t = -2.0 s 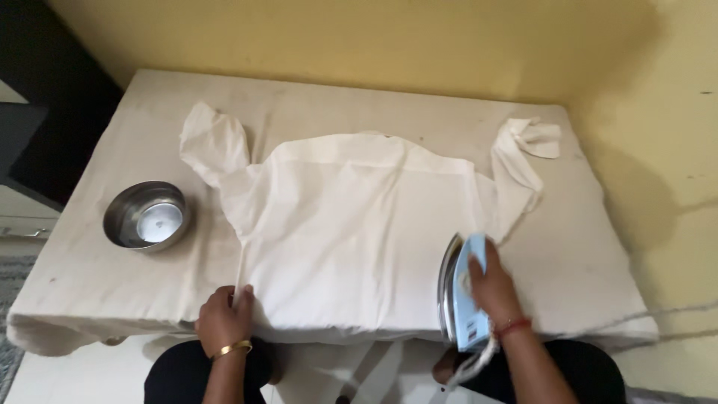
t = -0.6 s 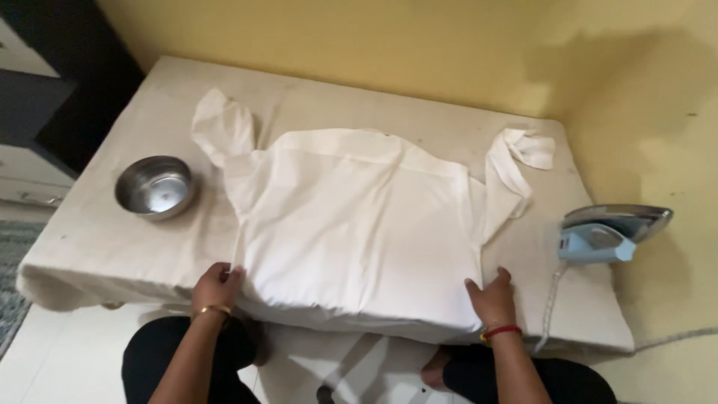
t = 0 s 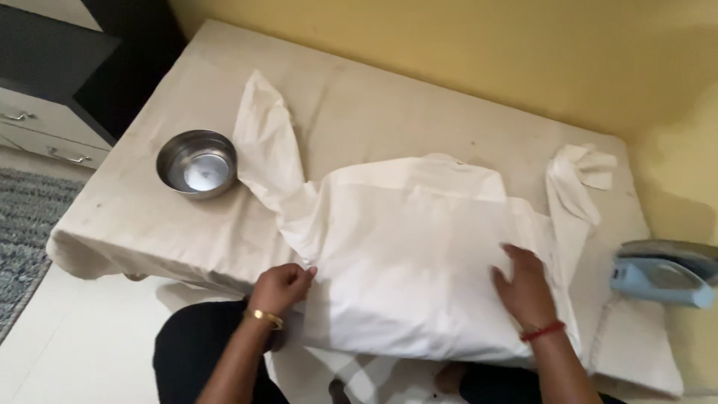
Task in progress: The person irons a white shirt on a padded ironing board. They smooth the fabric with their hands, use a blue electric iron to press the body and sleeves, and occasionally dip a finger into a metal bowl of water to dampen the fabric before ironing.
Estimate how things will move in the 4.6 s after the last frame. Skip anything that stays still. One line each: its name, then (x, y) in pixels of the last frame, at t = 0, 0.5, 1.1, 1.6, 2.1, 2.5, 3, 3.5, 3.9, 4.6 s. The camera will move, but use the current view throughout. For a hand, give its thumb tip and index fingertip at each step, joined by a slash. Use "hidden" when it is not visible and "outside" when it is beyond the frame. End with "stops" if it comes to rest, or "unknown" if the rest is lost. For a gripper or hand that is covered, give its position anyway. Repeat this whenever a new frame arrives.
white long-sleeved shirt: (409, 252) (385, 260) (415, 279) (466, 315) (535, 335) (512, 323) (490, 308) (500, 302) (499, 308) (485, 319)
left hand: (315, 272)/(307, 289) (298, 252)/(297, 266) (324, 268)/(319, 281) (392, 284)/(390, 265) (353, 237)/(354, 231) (276, 208)/(277, 198) (303, 228)/(308, 211) (278, 182)/(271, 173) (244, 182)/(238, 180) (219, 197)/(214, 190)
right hand: (491, 271)/(503, 243) (337, 197)/(341, 189) (459, 301)/(462, 307) (534, 363)/(526, 360) outside (624, 298)/(626, 293) (603, 307)/(607, 300) (628, 312)/(626, 301) (644, 320)/(635, 312) (631, 328)/(616, 328)

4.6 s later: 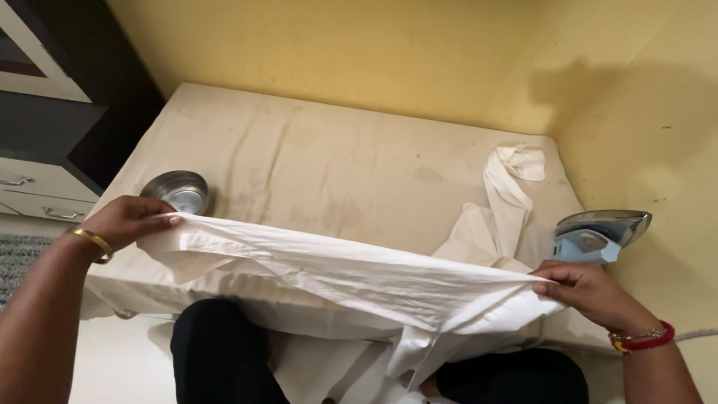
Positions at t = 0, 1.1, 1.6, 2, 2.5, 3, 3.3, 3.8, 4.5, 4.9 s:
white long-sleeved shirt: (415, 294) outside (457, 197) (457, 210) (451, 207) (456, 184) (459, 196) (458, 201) (439, 213) (443, 215)
left hand: (178, 223)/(176, 219) outside (229, 239)/(242, 224) (236, 272)/(245, 241) (376, 245)/(375, 222) (307, 219)/(304, 216) (302, 217)/(292, 217) (262, 220)/(242, 226) (253, 229)/(249, 218) (275, 231)/(274, 225)
right hand: (538, 284)/(531, 289) (674, 35)/(681, 26) (493, 252)/(487, 247) (487, 282)/(479, 270) (398, 241)/(398, 220) (421, 212)/(418, 201) (408, 208)/(413, 211) (404, 207)/(412, 208) (350, 263)/(348, 254) (345, 254)/(347, 247)

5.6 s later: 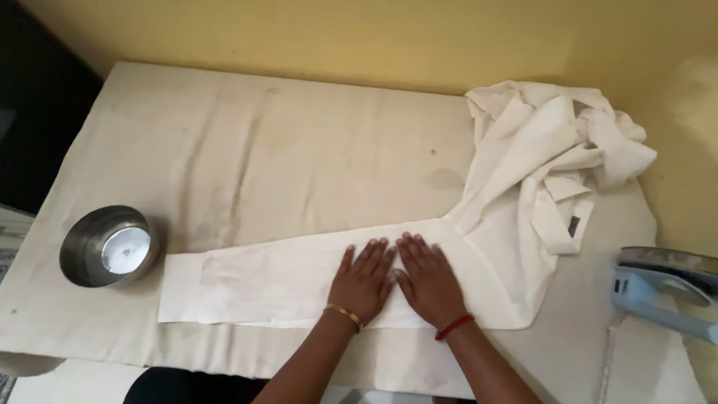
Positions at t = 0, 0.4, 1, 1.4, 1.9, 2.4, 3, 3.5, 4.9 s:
white long-sleeved shirt: (471, 230) (471, 230) (471, 230) (471, 230) (471, 230) (477, 212) (469, 229) (499, 222) (499, 222)
light blue electric iron: (668, 290) (668, 290) (668, 290) (696, 281) (564, 295) (490, 288) (489, 320) (452, 240) (498, 318)
left hand: (390, 279)/(386, 247) (405, 269)/(402, 239) (443, 262)/(435, 229) (443, 260)/(434, 228) (429, 235)/(427, 213) (426, 228)/(411, 220) (378, 224)/(354, 229) (340, 254)/(322, 235) (321, 304)/(302, 268)
right hand: (408, 269)/(413, 238) (436, 266)/(445, 238) (503, 325)/(510, 301) (661, 315)/(705, 324) (583, 264)/(573, 267) (469, 238)/(487, 248) (468, 267)/(484, 276) (437, 189)/(448, 202) (489, 257)/(496, 277)

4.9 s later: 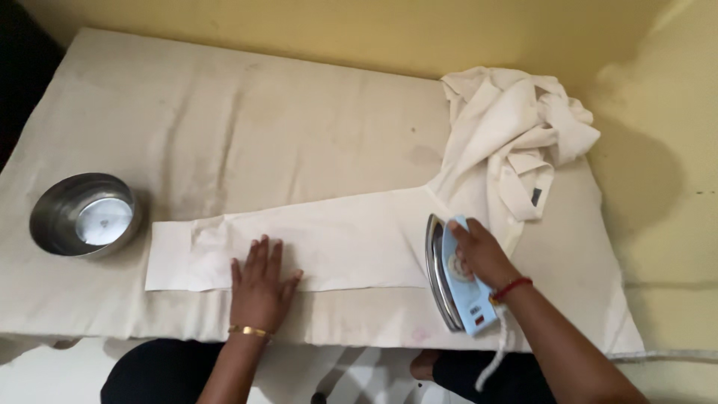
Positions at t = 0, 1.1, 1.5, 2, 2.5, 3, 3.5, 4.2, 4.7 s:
white long-sleeved shirt: (449, 196) (431, 196) (437, 192) (431, 192) (399, 210) (391, 209) (405, 217) (389, 218) (378, 231)
light blue electric iron: (460, 275) (447, 286) (418, 256) (407, 254) (397, 293) (304, 300) (333, 301) (299, 295) (216, 319)
left hand: (296, 275)/(275, 241) (167, 282)/(147, 288) (166, 290)/(162, 297) (152, 289)/(151, 302) (156, 298)/(149, 307) stops
right hand: (451, 222)/(458, 241) (437, 231)/(445, 252) (410, 204)/(420, 225) (395, 204)/(404, 217) (397, 292)/(394, 278) (301, 301)/(304, 287) (328, 301)/(326, 283) (298, 291)/(300, 275) (213, 319)/(215, 303)

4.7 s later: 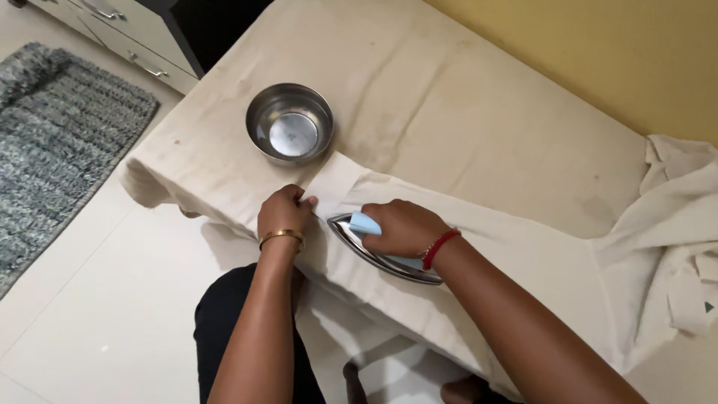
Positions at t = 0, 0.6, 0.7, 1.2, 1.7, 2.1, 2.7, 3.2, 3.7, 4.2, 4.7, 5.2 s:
white long-sleeved shirt: (583, 258) (576, 258) (571, 258) (583, 261) (593, 273) (599, 267) (602, 261) (605, 248) (592, 234) (606, 234) (584, 237) (584, 237)
light blue electric iron: (379, 247) (380, 259) (372, 255) (431, 281) (442, 286) (550, 328) (457, 284) (527, 297) (492, 276) (484, 219) (453, 235) (445, 190)
round steel bowl: (291, 123) (291, 123) (291, 123) (291, 123) (291, 123) (291, 123) (291, 123) (291, 123) (291, 123) (333, 121) (288, 107) (250, 82)
left hand: (314, 199)/(301, 196) (306, 202)/(295, 200) (306, 200)/(295, 199) (307, 199)/(297, 198) (304, 196)/(293, 195) (305, 196)/(292, 195) (427, 190)/(424, 181) (451, 190)/(438, 183) (398, 198)/(383, 182) (373, 170)/(361, 161) (327, 143)/(320, 131) (297, 144)/(298, 147)
right hand: (370, 244)/(370, 229) (369, 255)/(369, 237) (361, 251)/(361, 233) (417, 273)/(418, 257) (429, 274)/(428, 256) (537, 310)/(536, 292) (444, 259)/(449, 252) (542, 245)/(539, 266) (510, 222)/(507, 245) (500, 166)/(499, 191) (462, 178)/(462, 202) (456, 132)/(455, 158)

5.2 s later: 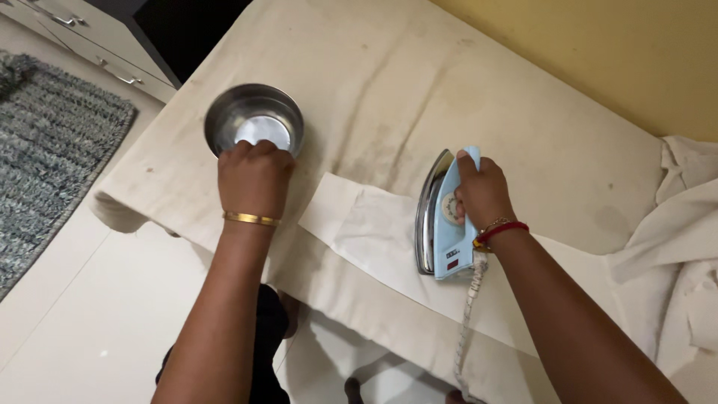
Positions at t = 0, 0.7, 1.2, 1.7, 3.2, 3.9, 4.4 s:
white long-sleeved shirt: (606, 275) (606, 275) (611, 275) (621, 282) (607, 280) (600, 279) (592, 285)
light blue electric iron: (448, 215) (460, 263) (473, 288) (476, 253) (411, 256) (383, 206) (378, 204)
left hand: (283, 164)/(285, 167) (349, 169)/(345, 149) (349, 179)/(343, 177) (334, 172)/(332, 174) (348, 198)/(326, 177) (334, 198)/(324, 178) (333, 184)/(321, 183)
right hand: (461, 152)/(459, 180) (471, 203)/(468, 228) (484, 228)/(481, 253) (491, 192)/(492, 207) (420, 192)/(421, 213) (400, 142)/(402, 163) (403, 141)/(401, 163)

